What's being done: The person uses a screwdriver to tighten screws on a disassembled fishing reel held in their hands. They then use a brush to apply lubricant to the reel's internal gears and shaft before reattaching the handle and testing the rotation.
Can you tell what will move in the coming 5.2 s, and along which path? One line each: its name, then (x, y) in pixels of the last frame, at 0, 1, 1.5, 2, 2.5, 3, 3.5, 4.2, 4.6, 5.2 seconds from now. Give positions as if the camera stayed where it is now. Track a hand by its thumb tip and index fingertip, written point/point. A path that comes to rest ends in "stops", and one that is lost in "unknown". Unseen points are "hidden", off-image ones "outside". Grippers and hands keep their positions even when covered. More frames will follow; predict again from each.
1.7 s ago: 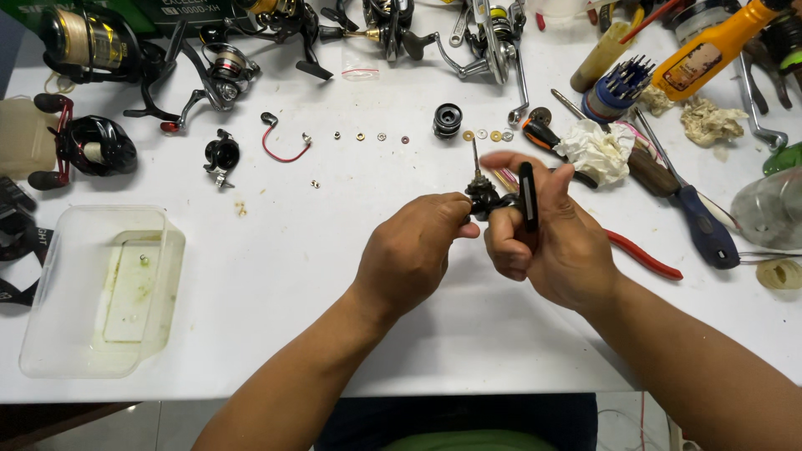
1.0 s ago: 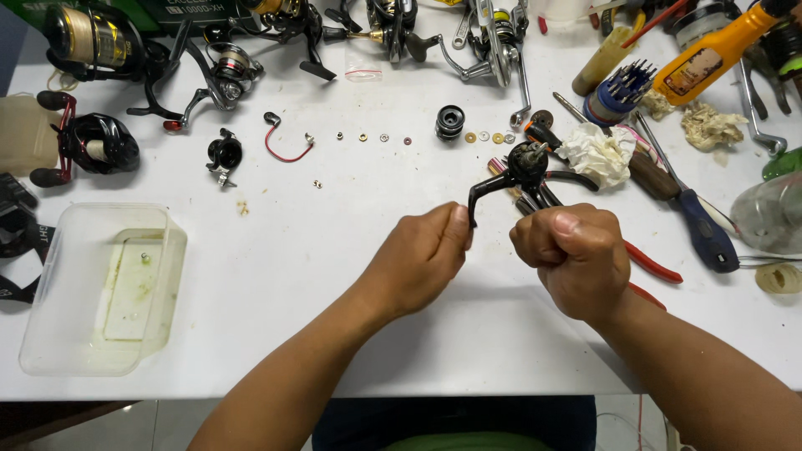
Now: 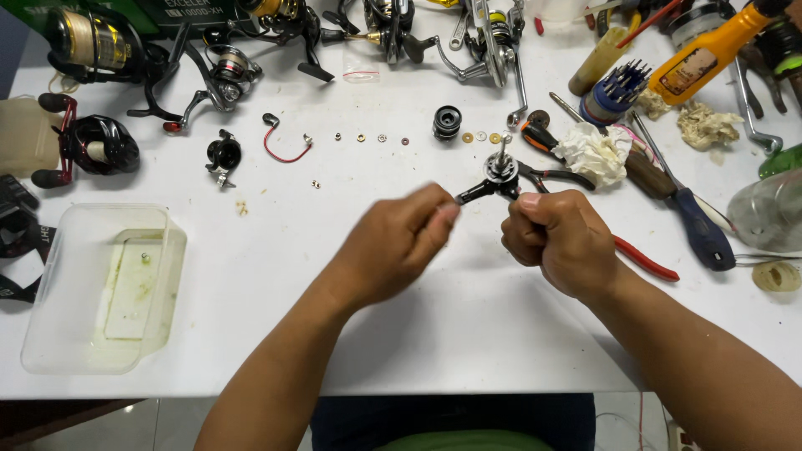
black spinning reel body with crank handle: (503, 173) (503, 167) (496, 177) (497, 175) (515, 167) (497, 174) (502, 169) (502, 169) (521, 161) (484, 229)
left hand: (452, 214)/(450, 222) (453, 231)/(443, 245) (461, 235)/(451, 258) (421, 177)/(422, 199) (468, 240)/(458, 270) (425, 187)/(424, 234) (431, 183)/(431, 211) (430, 181)/(429, 209) (452, 199)/(450, 162) (468, 228)/(495, 194)
right hand: (529, 200)/(546, 237) (554, 183)/(563, 225) (528, 202)/(548, 240) (534, 218)/(558, 255) (528, 233)/(547, 275) (521, 214)/(549, 263) (550, 199)/(566, 235) (546, 201)/(562, 243) (527, 230)/(548, 273) (462, 290)/(486, 296)

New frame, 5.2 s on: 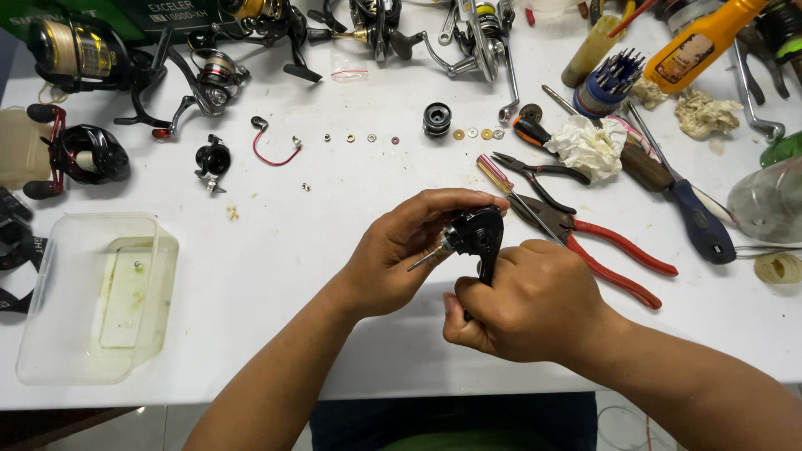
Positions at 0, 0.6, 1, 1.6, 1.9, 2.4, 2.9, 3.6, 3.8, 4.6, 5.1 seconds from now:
black spinning reel body with crank handle: (476, 231) (479, 221) (464, 217) (478, 205) (480, 203) (481, 216) (471, 217) (448, 191) (475, 207) (382, 136) (407, 139)
left hand: (459, 230)/(485, 196) (472, 249)/(478, 188) (478, 239)/(475, 176) (436, 255)/(478, 179) (435, 250)/(477, 179) (414, 220)/(495, 175) (429, 214)/(494, 185) (421, 186)/(446, 175) (452, 198)/(473, 197) (364, 132)/(384, 142) (383, 133)/(405, 130)
right hand: (456, 293)/(481, 298) (451, 290)/(489, 307) (464, 293)/(493, 315) (545, 270)/(560, 291) (544, 269)/(562, 290) (496, 304)/(507, 324) (484, 302)/(499, 318) (479, 137)/(479, 133) (485, 114)/(489, 121) (592, 62)/(594, 58) (457, 61)/(457, 55)

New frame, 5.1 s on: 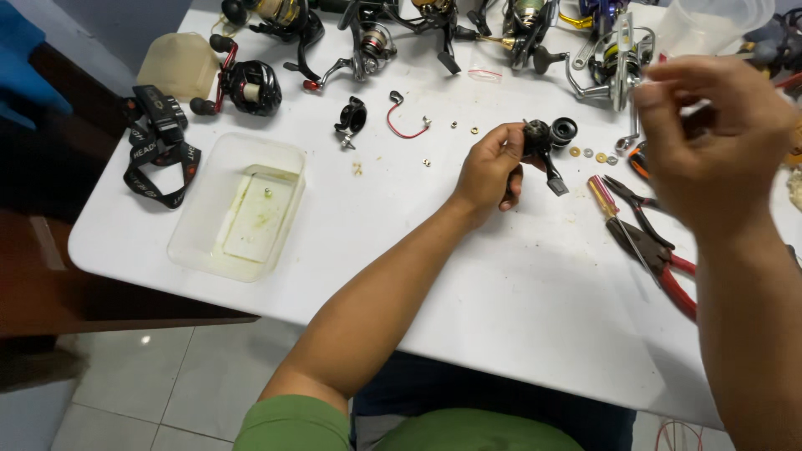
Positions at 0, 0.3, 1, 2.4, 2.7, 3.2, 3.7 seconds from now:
black spinning reel body with crank handle: (538, 140) (539, 139) (539, 139) (575, 206) (576, 205) (551, 187) (568, 185)
small black cap with metal stem: (347, 144) (347, 144) hidden (626, 198) (624, 199) (677, 161) (671, 154)
left hand: (520, 130)/(534, 133) (522, 128)/(537, 130) (520, 123)/(551, 127) (555, 179)/(593, 195) (559, 178)/(592, 194) (551, 180)/(549, 171) (567, 159)/(581, 148)
right hand: (648, 78)/(651, 73) (362, 150)/(349, 141) (367, 151)/(363, 141) (649, 196)/(621, 181) (645, 200)/(621, 184) (687, 170)/(689, 147) (677, 172)/(692, 158)

